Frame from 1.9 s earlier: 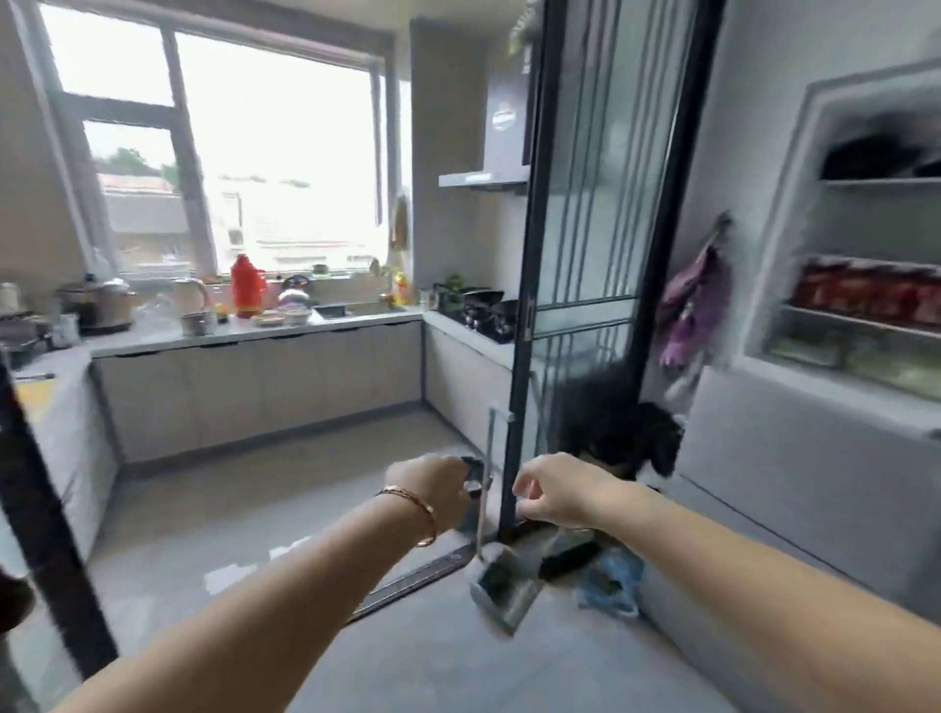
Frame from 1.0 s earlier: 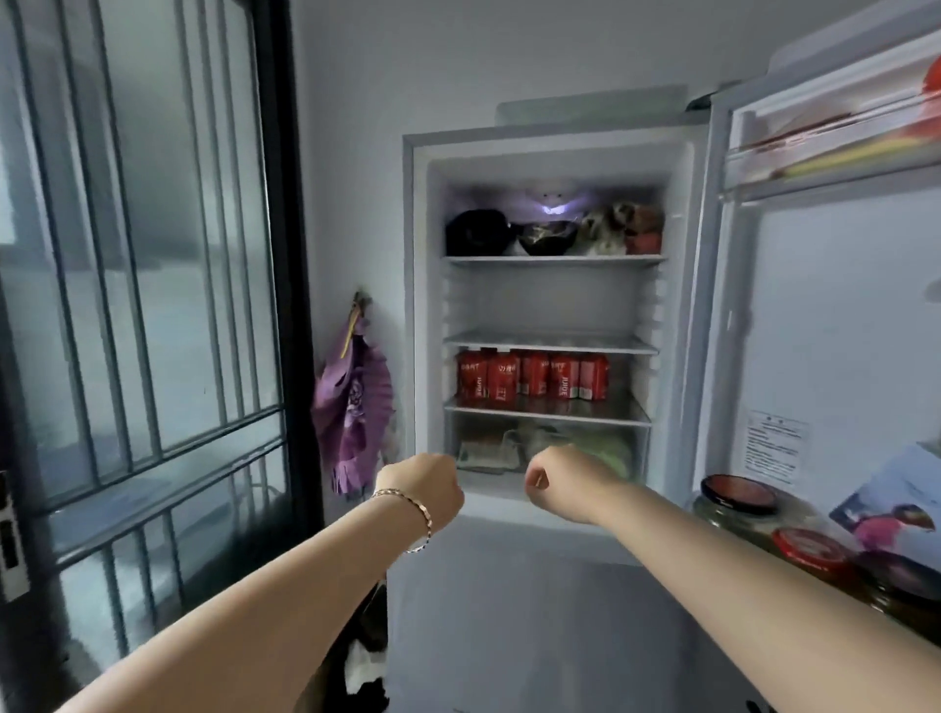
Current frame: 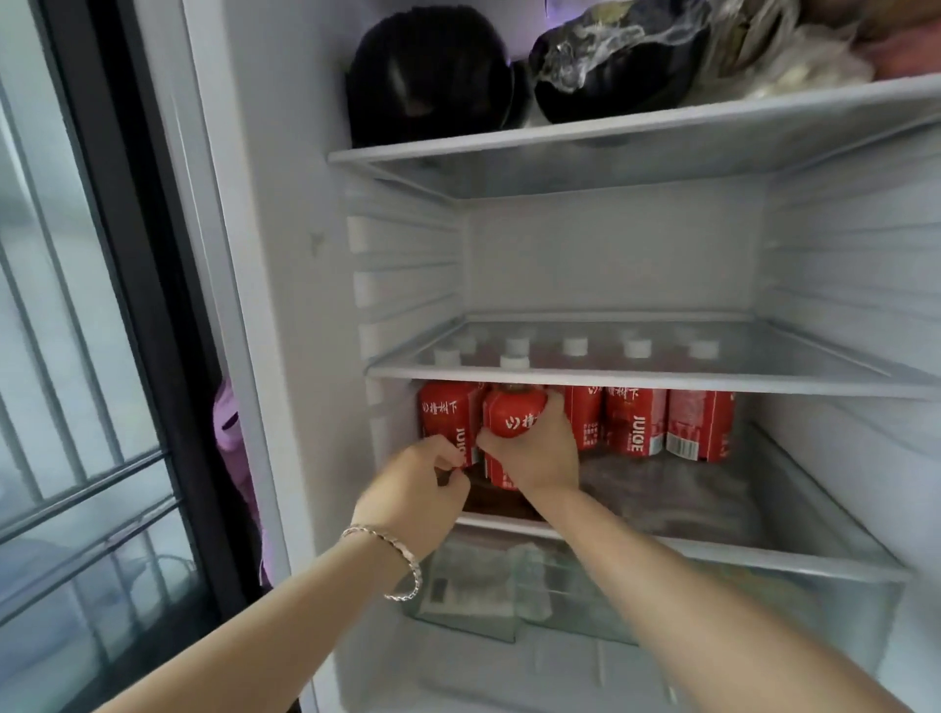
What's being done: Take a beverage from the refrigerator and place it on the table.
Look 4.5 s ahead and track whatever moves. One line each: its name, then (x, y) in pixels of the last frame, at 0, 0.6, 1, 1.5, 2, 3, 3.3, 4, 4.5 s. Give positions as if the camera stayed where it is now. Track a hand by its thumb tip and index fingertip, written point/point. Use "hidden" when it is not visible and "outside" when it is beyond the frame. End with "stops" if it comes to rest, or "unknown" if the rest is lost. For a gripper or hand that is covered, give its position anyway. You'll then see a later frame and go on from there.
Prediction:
red juice bottle with white cap: (513, 422) (499, 490) (414, 493) (413, 493) (434, 499) (476, 514) (472, 513) (480, 538) (472, 550)
red juice bottle with white cap: (450, 416) (450, 416) (459, 412) (497, 442) (567, 463) (593, 488) (590, 489) (589, 477) (586, 479)
red juice bottle with white cap: (700, 416) (700, 416) (700, 416) (700, 416) (700, 416) (700, 416) (698, 423) (743, 487) (728, 524)
left hand: (459, 464)/(471, 455) (535, 409)/(494, 439) (437, 390)/(418, 412) (480, 389)/(412, 421) (516, 444)/(483, 392) (615, 451)/(565, 425) (594, 451)/(549, 429) (587, 459)/(543, 430) (588, 446)/(535, 432)
right hand: (470, 436)/(529, 393) (444, 535)/(490, 435) (420, 417)/(467, 383) (446, 434)/(493, 385) (507, 481)/(567, 422) (704, 460)/(695, 423) (656, 403)/(687, 393) (683, 475)/(775, 423) (693, 431)/(739, 445)

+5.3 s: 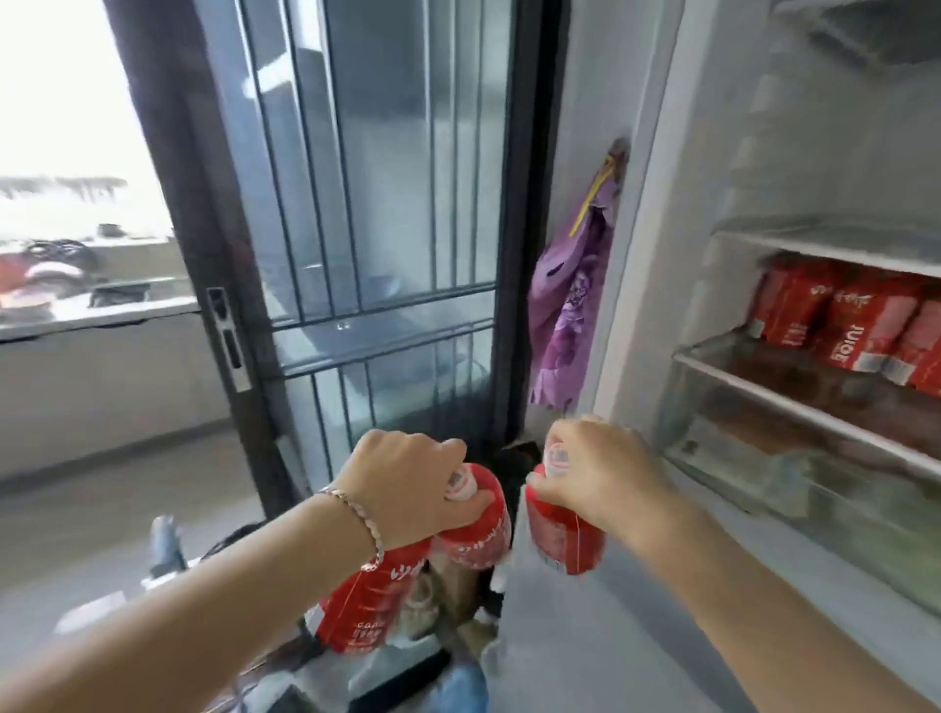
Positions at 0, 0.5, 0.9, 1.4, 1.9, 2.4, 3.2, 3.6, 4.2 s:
red juice bottle with white cap: (563, 522) outside hidden hidden hidden hidden hidden hidden hidden
left hand: (499, 486)/(453, 464) outside unknown
right hand: (520, 460)/(540, 452) outside unknown

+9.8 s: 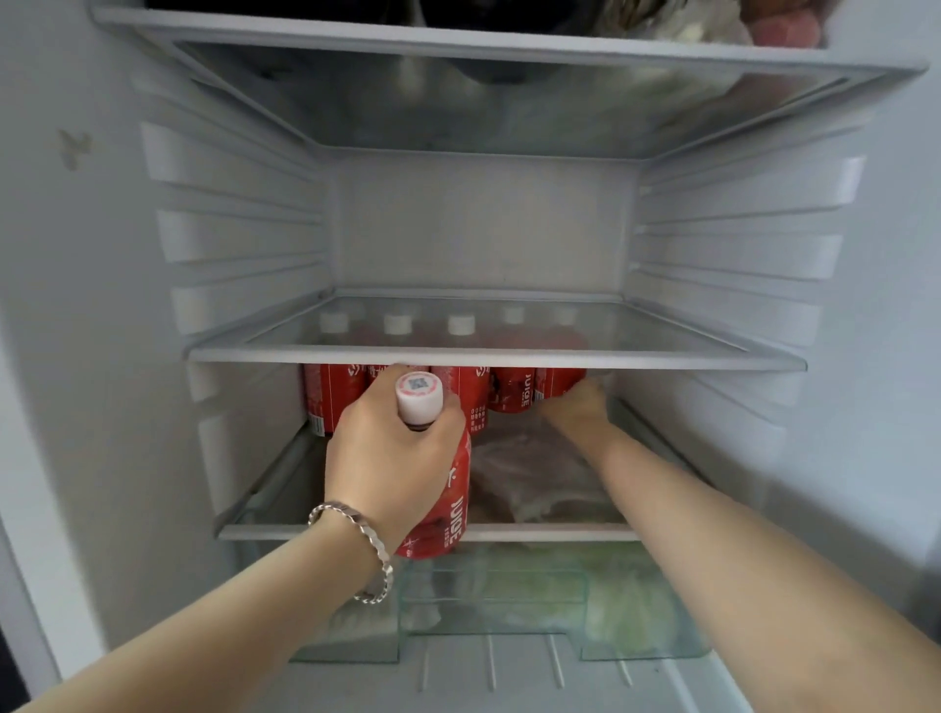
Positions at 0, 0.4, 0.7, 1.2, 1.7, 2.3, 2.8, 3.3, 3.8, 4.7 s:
red juice bottle with white cap: (431, 478) (433, 475) (431, 475) (430, 481) (428, 489) (401, 516) (366, 526) (308, 530) (253, 534) (259, 559)
red juice bottle with white cap: (560, 373) (560, 373) (558, 380) (574, 440) (553, 467) (530, 459) (466, 450) (453, 477) (406, 469) (402, 464)
red juice bottle with white cap: (465, 388) (465, 388) (465, 388) (465, 388) (465, 388) (465, 388) (465, 388) (465, 388) (464, 383) (532, 459)
left hand: (449, 390)/(435, 412) (449, 391)/(435, 413) (448, 387)/(433, 411) (459, 385)/(434, 391) (454, 390)/(444, 388) (493, 443)/(471, 360) (471, 460)/(459, 387) (420, 443)/(391, 433) (381, 443)/(362, 410) (390, 441)/(354, 429)
right hand: (521, 408)/(564, 387) (530, 398)/(595, 385) (530, 371)/(555, 355) (524, 456)/(570, 424) (497, 499)/(560, 427) (476, 523)/(524, 413) (432, 519)/(453, 379) (505, 477)/(475, 423) (426, 394)/(477, 364) (494, 369)/(544, 376)

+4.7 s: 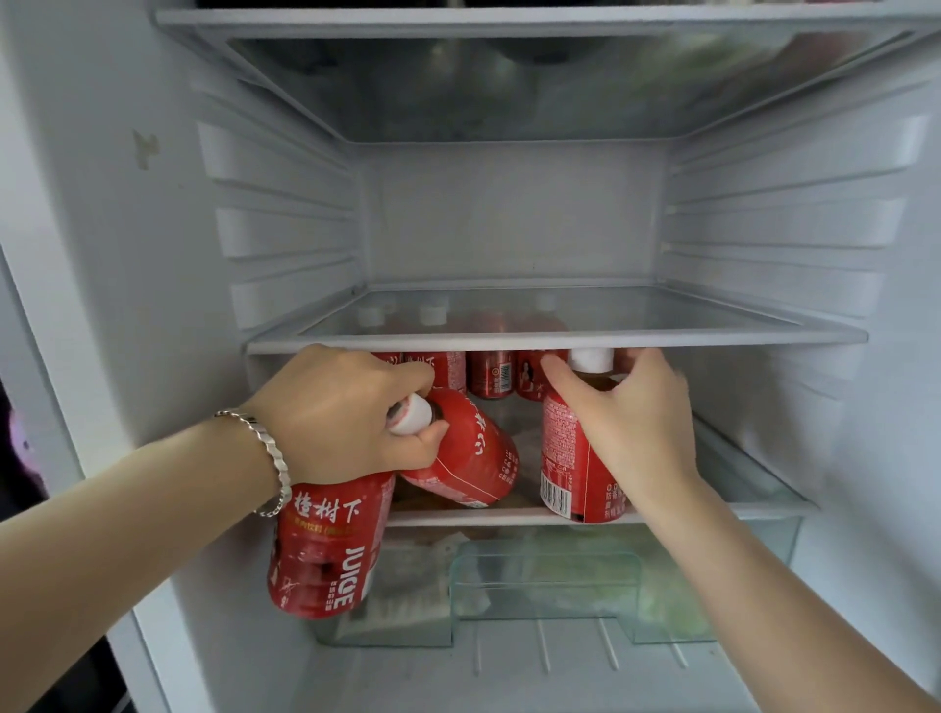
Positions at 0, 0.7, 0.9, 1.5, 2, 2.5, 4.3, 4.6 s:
red juice bottle with white cap: (329, 541) (321, 535) (293, 560) hidden hidden hidden hidden hidden
red juice bottle with white cap: (460, 447) (453, 444) (435, 454) hidden hidden hidden hidden hidden
red juice bottle with white cap: (584, 441) (572, 482) (563, 516) hidden hidden hidden hidden hidden
left hand: (447, 424)/(406, 416) (444, 432)/(420, 402) (456, 423)/(402, 402) unknown
right hand: (543, 352)/(588, 359) (521, 389)/(574, 394) (499, 396)/(556, 402) outside unknown

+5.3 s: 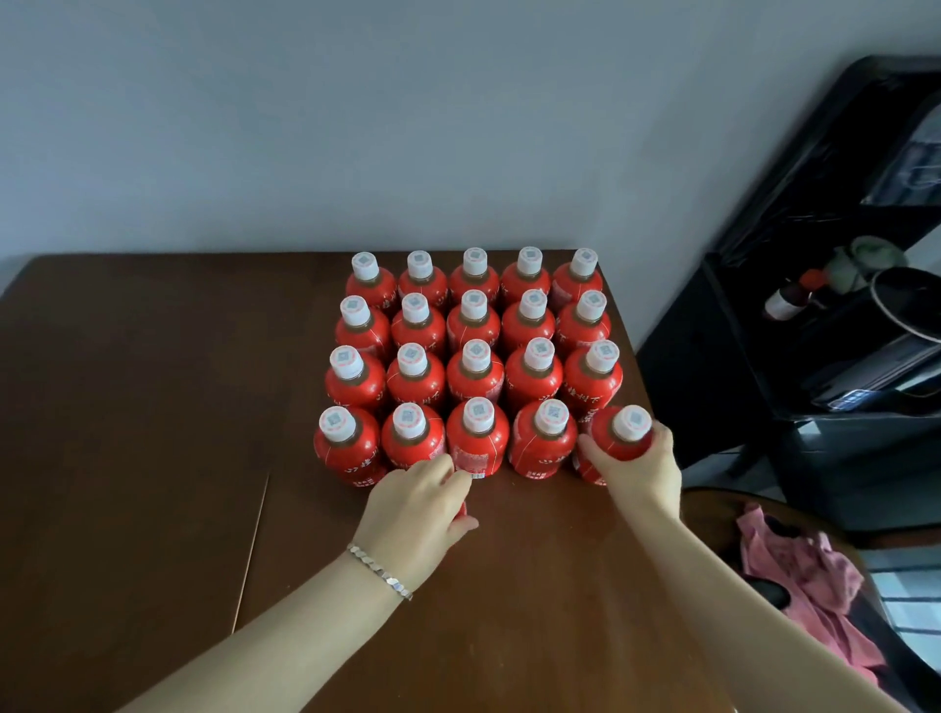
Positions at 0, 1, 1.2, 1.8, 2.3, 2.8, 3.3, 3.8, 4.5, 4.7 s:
red juice bottle with white cap: (438, 510) (334, 521) (330, 519) (309, 523) (309, 523) hidden hidden hidden hidden hidden
red juice bottle with white cap: (613, 444) (582, 442) (582, 442) (582, 442) (582, 442) hidden hidden hidden hidden hidden
left hand: (465, 553)/(448, 516) (362, 514)/(322, 443) (368, 508)/(319, 466) (379, 551)/(314, 525) outside unknown
right hand: (582, 433)/(640, 415) (426, 550)/(433, 519) (356, 558)/(380, 507) (381, 599)/(379, 568) outside unknown

